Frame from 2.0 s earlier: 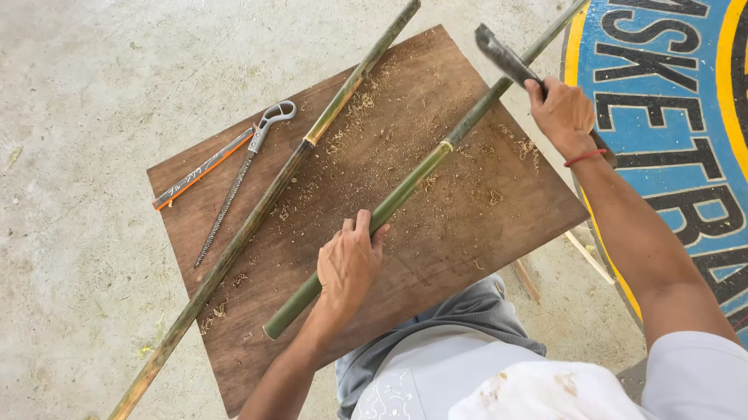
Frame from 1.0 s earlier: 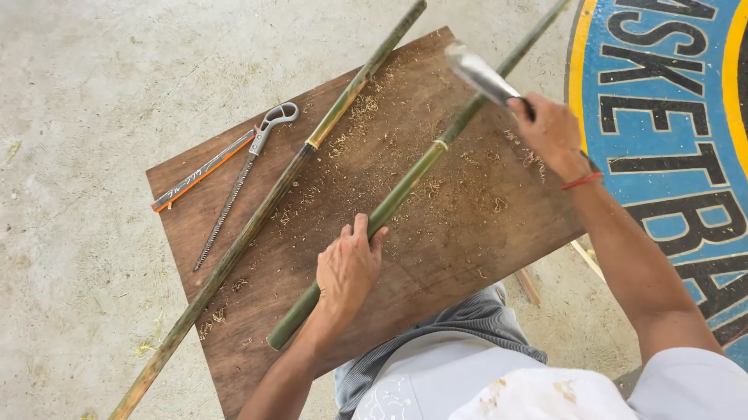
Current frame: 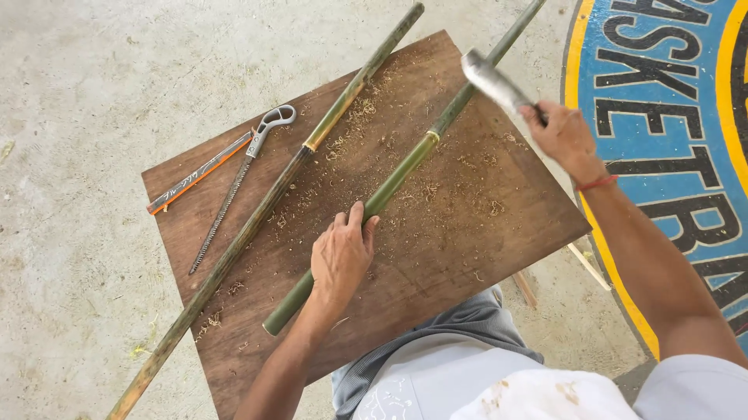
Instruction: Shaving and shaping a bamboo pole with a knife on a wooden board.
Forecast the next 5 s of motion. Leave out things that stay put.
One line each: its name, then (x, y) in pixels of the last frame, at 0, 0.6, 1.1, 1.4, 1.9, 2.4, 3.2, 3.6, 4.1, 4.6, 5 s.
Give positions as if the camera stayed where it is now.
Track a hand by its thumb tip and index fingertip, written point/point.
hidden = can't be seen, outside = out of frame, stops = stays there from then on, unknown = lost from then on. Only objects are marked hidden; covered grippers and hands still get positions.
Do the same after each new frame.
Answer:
green bamboo pole: (434, 135) (432, 133) (436, 142) (436, 144) (435, 141) (441, 142) (460, 147) (459, 148) (457, 147) (458, 149) (448, 149)
machete with a dark wooden handle: (526, 107) (493, 165) (494, 171) (497, 173) (541, 125) (501, 147) (527, 64) (520, 76) (491, 111) (528, 78) (481, 125)
left hand: (374, 218)/(357, 204) (367, 215)/(349, 191) (369, 226)/(355, 202) (368, 228)/(355, 202) (356, 236)/(343, 209) (370, 242)/(356, 215) (395, 242)/(384, 210) (395, 242)/(384, 210) (394, 239)/(383, 207) (392, 243)/(382, 210) (380, 240)/(367, 210)
right hand: (522, 108)/(536, 118) (484, 172)/(474, 149) (482, 179)/(476, 157) (484, 178)/(479, 155) (541, 127)/(546, 126) (480, 148)/(494, 142) (510, 56)/(529, 65) (496, 68)/(519, 76) (469, 108)/(490, 118) (505, 66)/(527, 76) (458, 119)/(482, 126)

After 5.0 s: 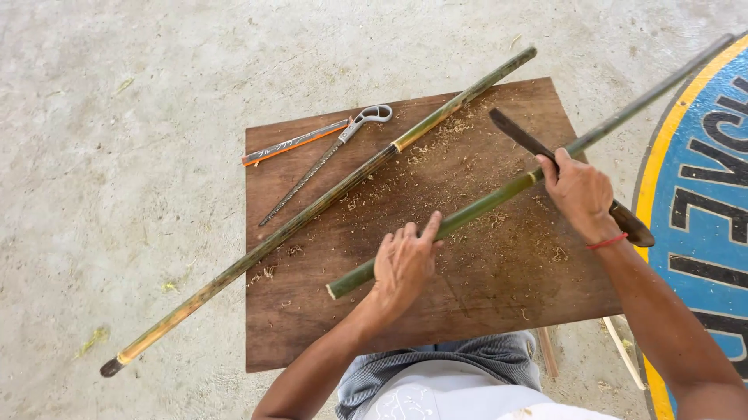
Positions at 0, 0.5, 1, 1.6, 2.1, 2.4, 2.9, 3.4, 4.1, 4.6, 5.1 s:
green bamboo pole: (532, 177) (493, 167) (501, 160) (498, 153) (512, 159) (510, 155) (507, 156) (511, 157) (525, 155) (533, 167) (520, 168)
machete with a dark wooden handle: (562, 168) (588, 147) (567, 157) (545, 174) (607, 142) (557, 171) (571, 148) (561, 167) (567, 162) (563, 189) (549, 189)
left hand: (438, 242)/(434, 212) (403, 239)/(390, 233) (417, 235)/(402, 227) (419, 231)/(403, 225) (416, 245)/(399, 225) (415, 245)/(399, 223) (410, 246)/(399, 220) (410, 255)/(397, 236) (417, 262)/(405, 256) (425, 271)/(416, 265) (423, 275)/(411, 277)
right hand: (542, 156)/(562, 169) (567, 130)/(582, 145) (545, 145)/(561, 156) (521, 164)/(540, 175) (582, 129)/(599, 141) (531, 157)/(549, 172) (546, 139)/(563, 155) (540, 156)/(555, 165) (542, 153)/(558, 166) (543, 179)/(561, 187) (526, 183)/(548, 195)

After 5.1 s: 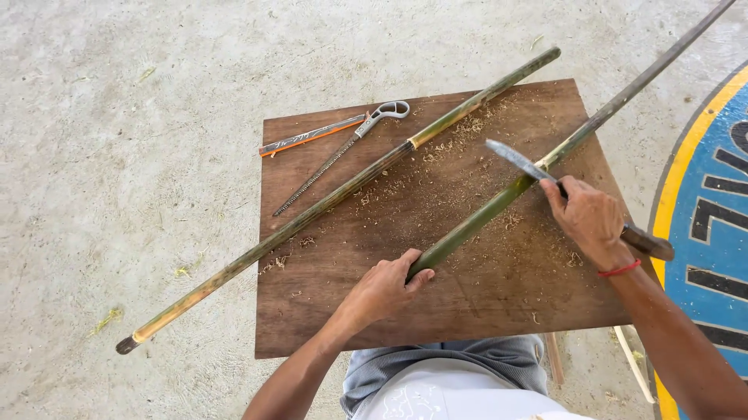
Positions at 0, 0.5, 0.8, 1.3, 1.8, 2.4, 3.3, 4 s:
machete with a dark wooden handle: (568, 192) (580, 189) (580, 192) (580, 190) (573, 202) (591, 185) (602, 194) (623, 180)
left hand: (433, 271)/(421, 273) (423, 275)/(416, 274) (420, 273)/(412, 276) (418, 276)/(413, 281) (421, 277)/(413, 283) (420, 280)/(412, 288) (423, 269)/(413, 269) (410, 270)/(403, 261)
right hand: (544, 185)/(567, 198) (555, 177)/(575, 181) (551, 190)/(575, 180) (572, 198)/(596, 204) (564, 206)/(593, 216) (582, 192)/(606, 209) (596, 190)/(618, 211) (612, 181)/(632, 208)

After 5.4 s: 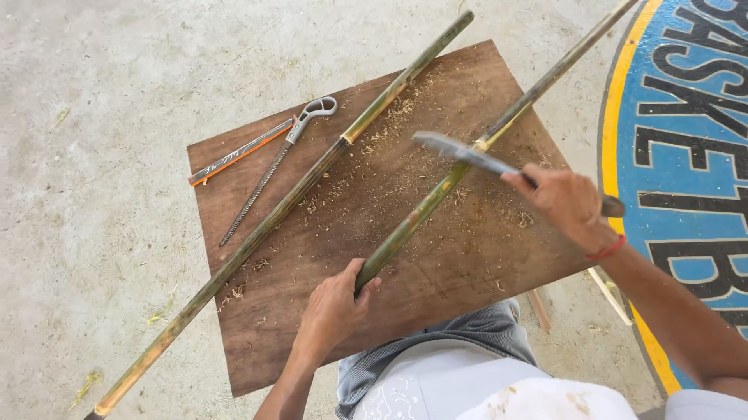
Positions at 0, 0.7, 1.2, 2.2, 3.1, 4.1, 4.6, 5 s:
green bamboo pole: (480, 145) (479, 148) (492, 141) (497, 141) (472, 122) (527, 95) (458, 103) (433, 83)
machete with a dark wooden handle: (511, 171) (538, 156) (533, 168) (508, 194) (524, 249) (428, 271) (447, 169) (559, 133)
left hand: (378, 280)/(368, 273) (375, 279)/(362, 258) (386, 257)/(371, 248) (379, 255)/(360, 238) (353, 228)/(338, 227) (370, 256)/(355, 247) (335, 260)/(323, 256) (323, 249)/(312, 247)
right hand: (511, 179)/(537, 185) (537, 155)/(558, 175) (530, 178)/(541, 179) (504, 203)/(530, 211) (529, 252)/(549, 282) (425, 263)/(437, 288) (449, 163)/(451, 182) (560, 125)/(548, 144)

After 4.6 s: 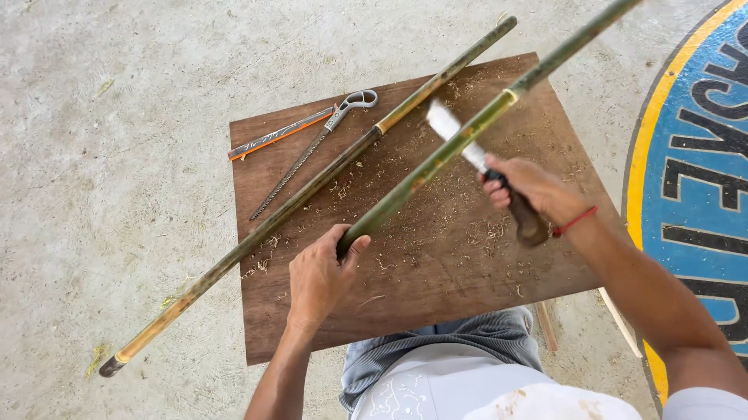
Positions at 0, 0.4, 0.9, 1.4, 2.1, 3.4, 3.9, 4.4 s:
green bamboo pole: (510, 96) (487, 74) (484, 60) (466, 79) (476, 97) (492, 140) (494, 143) (500, 135)
machete with a dark wooden handle: (483, 166) (599, 143) (477, 198) (623, 185) (640, 246) (577, 159) (587, 161) (537, 161)
left hand: (367, 238)/(354, 234) (356, 226)/(344, 224) (355, 217)/(340, 217) (350, 221)/(337, 222) (361, 223)/(346, 223) (379, 251)/(363, 252) (374, 249)/(359, 251) (386, 235)/(363, 234)
right hand: (486, 160)/(485, 179) (602, 135)/(587, 154) (479, 193)/(477, 219) (627, 182)/(609, 204) (642, 245)/(627, 272) (576, 159)/(580, 167) (584, 166)/(592, 178) (534, 161)/(547, 178)

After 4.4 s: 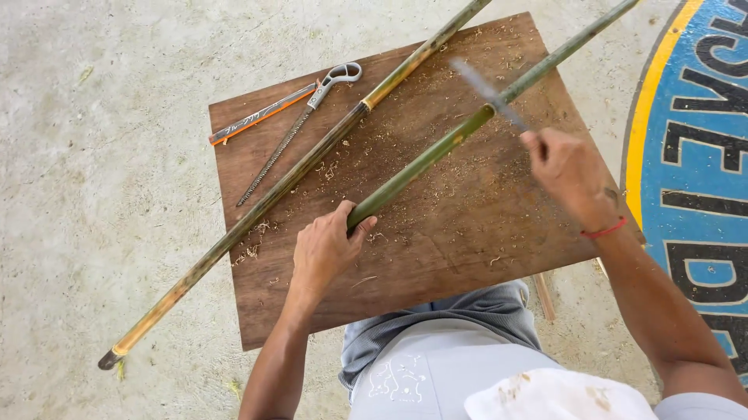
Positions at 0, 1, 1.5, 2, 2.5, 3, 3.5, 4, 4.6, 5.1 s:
green bamboo pole: (490, 108) (485, 132) (492, 136) (495, 138) (483, 143) stops
machete with a dark wooden handle: (529, 134) (560, 110) (560, 84) (535, 103) (558, 92) (514, 156) (527, 153) (524, 156) (540, 144) (549, 135)
left hand: (376, 219)/(354, 218) (377, 222)/(351, 222) (393, 233)/(365, 242) (397, 236)/(371, 245) (381, 239)/(358, 238) (385, 239)/(366, 223) (385, 242)/(368, 220) (387, 242)/(370, 218) (382, 237)/(365, 213) (384, 231)/(362, 232)
right hand: (527, 135)/(541, 152) (556, 112)/(565, 123) (555, 80)/(562, 94) (529, 103)/(541, 114) (543, 90)/(555, 90) (500, 153)/(512, 155) (519, 156)/(519, 151) (516, 160)/(518, 155) (530, 149)/(530, 144) (530, 136)/(547, 138)

